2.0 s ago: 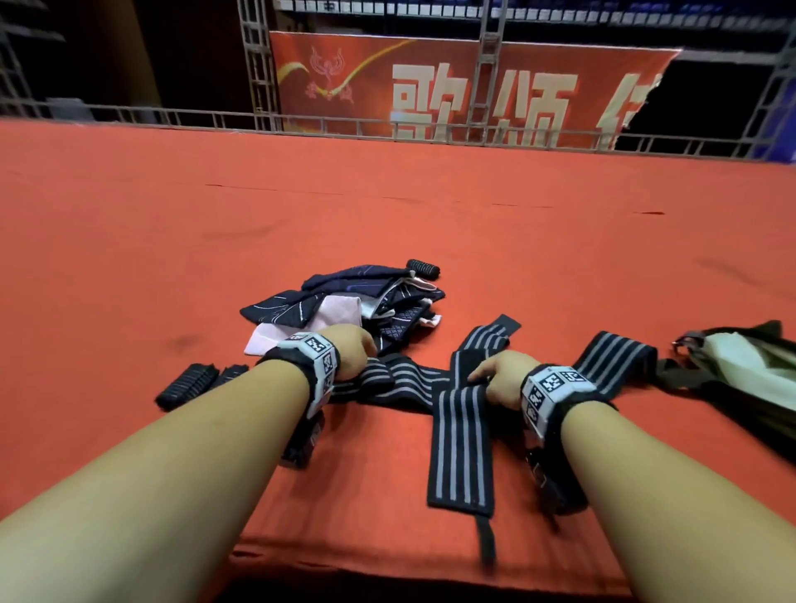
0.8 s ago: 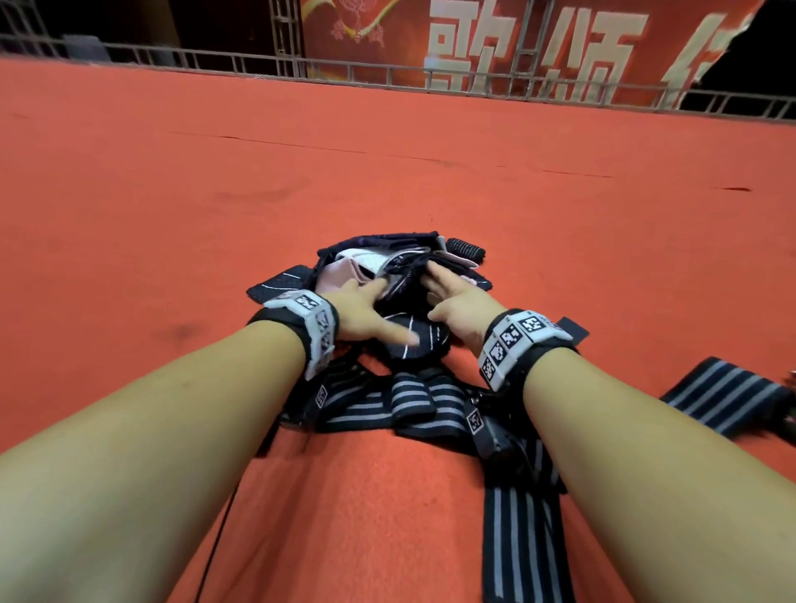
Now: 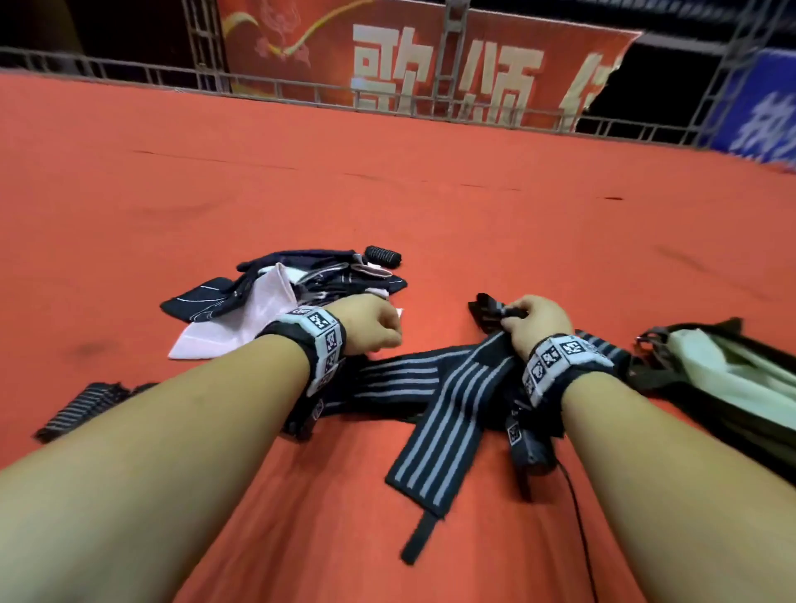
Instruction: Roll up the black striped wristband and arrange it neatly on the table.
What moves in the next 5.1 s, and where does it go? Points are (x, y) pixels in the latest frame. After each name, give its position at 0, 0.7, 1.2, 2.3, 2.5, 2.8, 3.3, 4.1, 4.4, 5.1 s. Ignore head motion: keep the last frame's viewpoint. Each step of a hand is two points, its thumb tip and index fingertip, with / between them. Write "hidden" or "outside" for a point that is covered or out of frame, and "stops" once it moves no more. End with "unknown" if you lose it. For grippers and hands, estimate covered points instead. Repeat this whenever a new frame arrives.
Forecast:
black wristband with thin stripes: (382, 257) (382, 257) (382, 257) (382, 257) (382, 257) (382, 257) (377, 251) (416, 243) (406, 250) (406, 298)
black wrap with wide grey stripes: (386, 380) (385, 396) (424, 336) (419, 375) stops
black wrap with wide grey stripes: (458, 404) (640, 352) (597, 333) (473, 337) (476, 353) stops
left hand: (398, 339)/(396, 341) (365, 426)/(361, 383) (418, 328)/(415, 329) (399, 312)/(389, 290) (391, 340)/(385, 287) (370, 328)/(366, 283) (370, 323)/(366, 278) (377, 323)/(368, 274) (378, 252)/(372, 245) (387, 300)/(402, 269)
right hand: (504, 323)/(500, 317) (789, 289)/(781, 290) (670, 255)/(642, 274) (483, 298)/(482, 284) (454, 283)/(449, 278) (408, 253)/(412, 260) (394, 263)/(388, 264) (424, 245)/(420, 227) (415, 244)/(417, 241) (430, 303)/(428, 321)

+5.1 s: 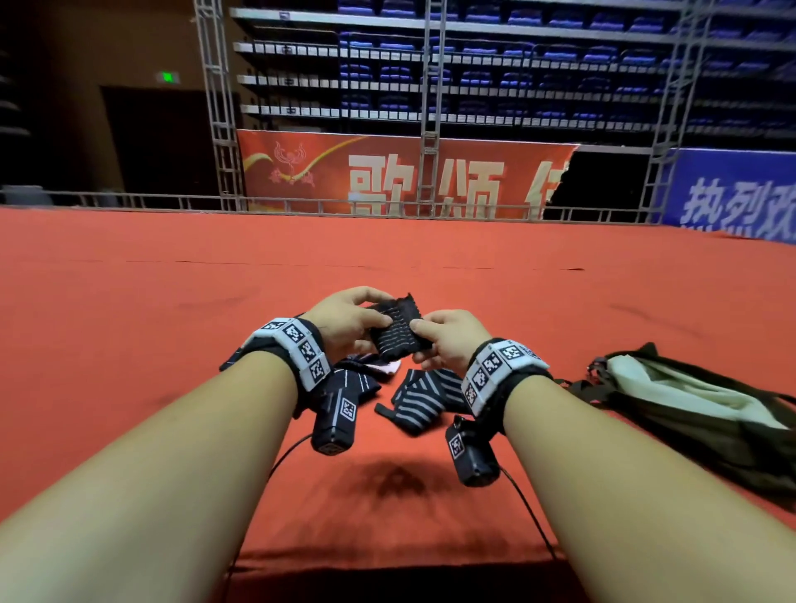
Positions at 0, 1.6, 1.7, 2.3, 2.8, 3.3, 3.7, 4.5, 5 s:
black wristband with thin stripes: (398, 327) (363, 448) (364, 450) (367, 447) (360, 450) (399, 461) (439, 462) (444, 467) (421, 466)
left hand: (386, 324)/(394, 307) (297, 429)/(303, 429) (323, 431)/(315, 439) (300, 452)/(300, 453) (227, 416)/(225, 424) (383, 391)/(382, 391) (423, 482)/(425, 441) (441, 485)/(447, 450) (382, 468)/(402, 445)
right hand: (411, 326)/(411, 335) (409, 441)/(413, 445) (407, 444)/(412, 447) (418, 446)/(429, 429) (463, 453)/(467, 458) (481, 462)/(479, 474) (474, 463)/(474, 473) (451, 466)/(468, 461) (448, 467)/(471, 463)

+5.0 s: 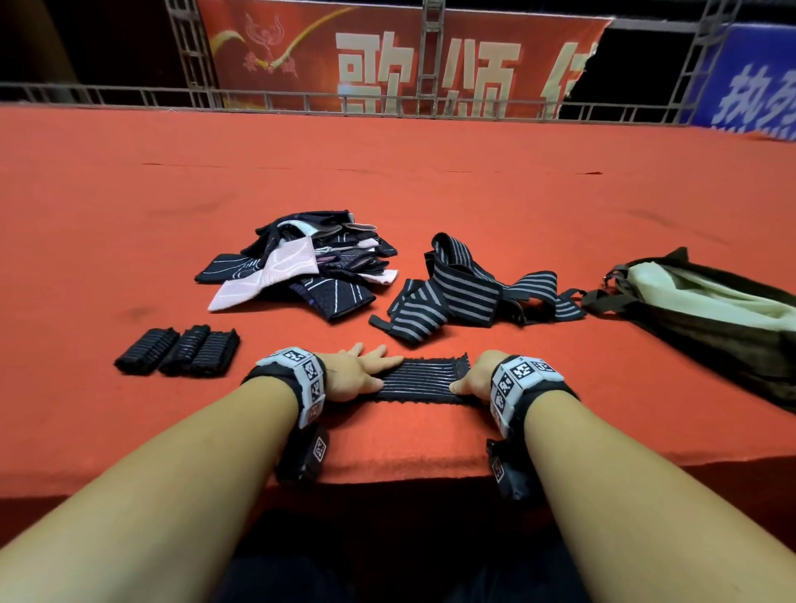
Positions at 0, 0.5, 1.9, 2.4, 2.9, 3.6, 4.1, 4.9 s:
black wristband with thin stripes: (419, 379) (392, 379) (357, 370) (359, 372) (362, 372) (362, 373) (372, 367) (355, 349)
left hand: (377, 381)/(399, 358) (343, 373)/(348, 368) (334, 367)/(328, 368) (344, 365)/(333, 371) (352, 359)/(338, 366) (360, 352)/(329, 360) (381, 358)/(369, 366) (349, 352)/(360, 341)
right hand: (449, 381)/(474, 377) (449, 361)/(451, 359) (362, 404)/(373, 400) (365, 373)/(383, 375) (373, 371)/(389, 381) (387, 366)/(384, 360) (396, 364)/(393, 363) (396, 370)/(382, 327)

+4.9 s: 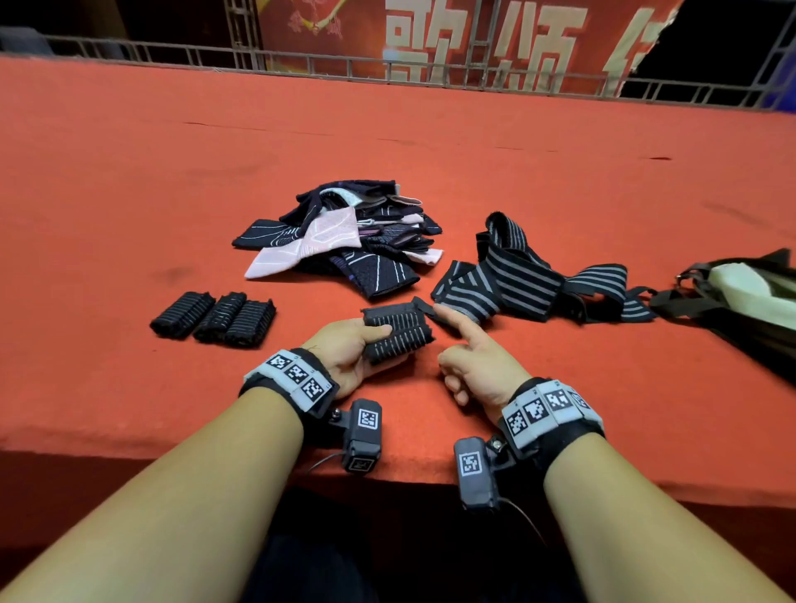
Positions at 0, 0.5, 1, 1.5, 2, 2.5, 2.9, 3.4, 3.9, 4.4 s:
black wristband with thin stripes: (397, 332) (408, 338) (412, 339) (416, 346) (415, 350) (408, 358) (409, 363) (408, 365) (304, 304) (285, 315)
left hand: (391, 334)/(403, 323) (404, 346)/(419, 329) (416, 343)/(424, 330) (414, 347)/(427, 333) (411, 346)/(425, 339) (404, 347)/(419, 340) (411, 340)/(421, 343) (411, 346)/(407, 341) (264, 252)/(259, 266) (253, 335)/(237, 287)
right hand: (441, 359)/(429, 311) (421, 342)/(437, 362) (426, 334)/(439, 354) (425, 333)/(431, 354) (434, 338)/(424, 342) (434, 352)/(418, 346) (436, 357)/(419, 354) (421, 350)/(422, 360) (327, 308)/(332, 314) (288, 315)/(314, 329)

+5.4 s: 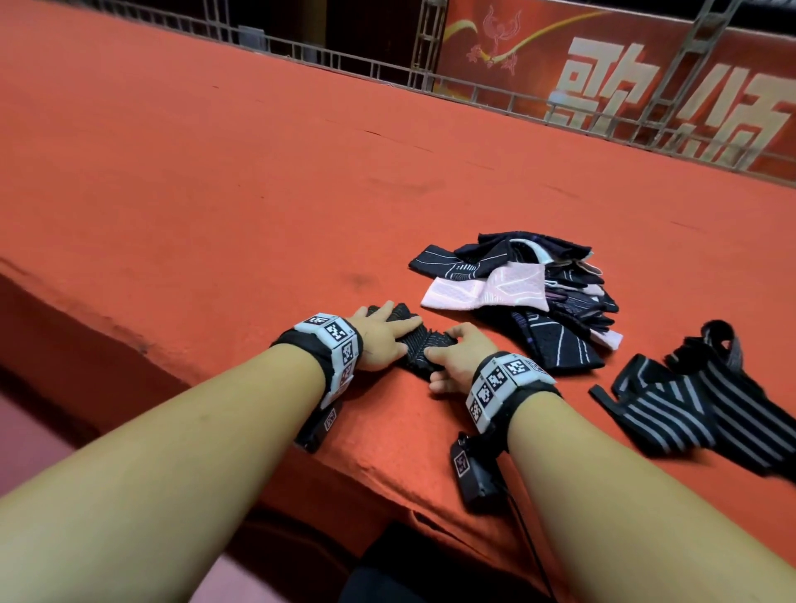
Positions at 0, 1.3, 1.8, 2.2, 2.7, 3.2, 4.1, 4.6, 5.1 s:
black wristband with thin stripes: (435, 353) (455, 359) stops
black wrap with wide grey stripes: (657, 408) (665, 414) (760, 420) outside outside outside (777, 445) (649, 474) (643, 483)
left hand: (403, 345)/(417, 315) (676, 424)/(645, 418) (765, 457)/(764, 436) outside outside (791, 498)/outside (622, 380)/(607, 389) (485, 379)/(488, 372) (515, 350)/(513, 345)
right hand: (426, 353)/(444, 333) (677, 443)/(688, 432) outside outside outside outside outside outside unknown

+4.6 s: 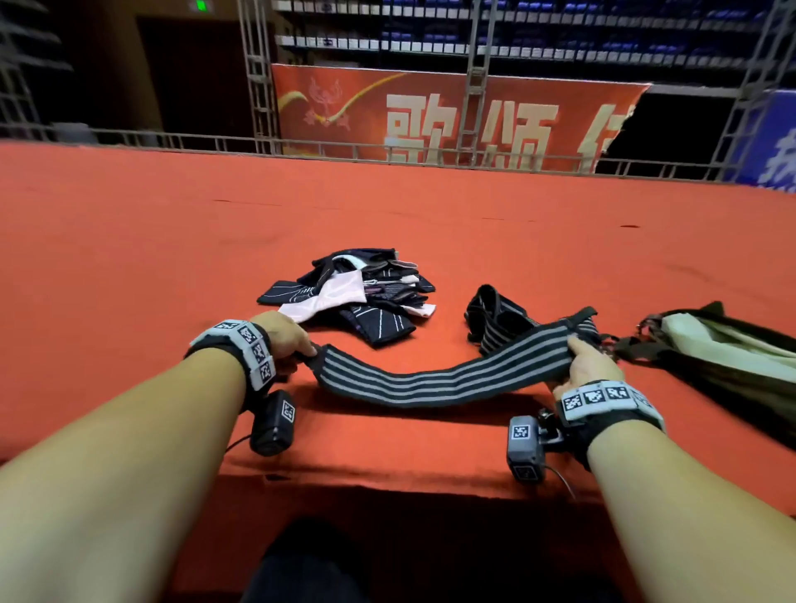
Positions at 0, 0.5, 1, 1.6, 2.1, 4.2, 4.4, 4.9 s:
black wrap with wide grey stripes: (442, 385) (441, 394) (487, 394) (519, 392) (509, 345) (457, 400) (460, 401) (541, 408)
left hand: (307, 359)/(306, 353) (321, 331)/(318, 327) (480, 326)/(479, 323) (522, 350)/(523, 339) (519, 334)/(509, 322) (338, 376)/(332, 372) (357, 350)/(353, 352) (568, 355)/(559, 365)

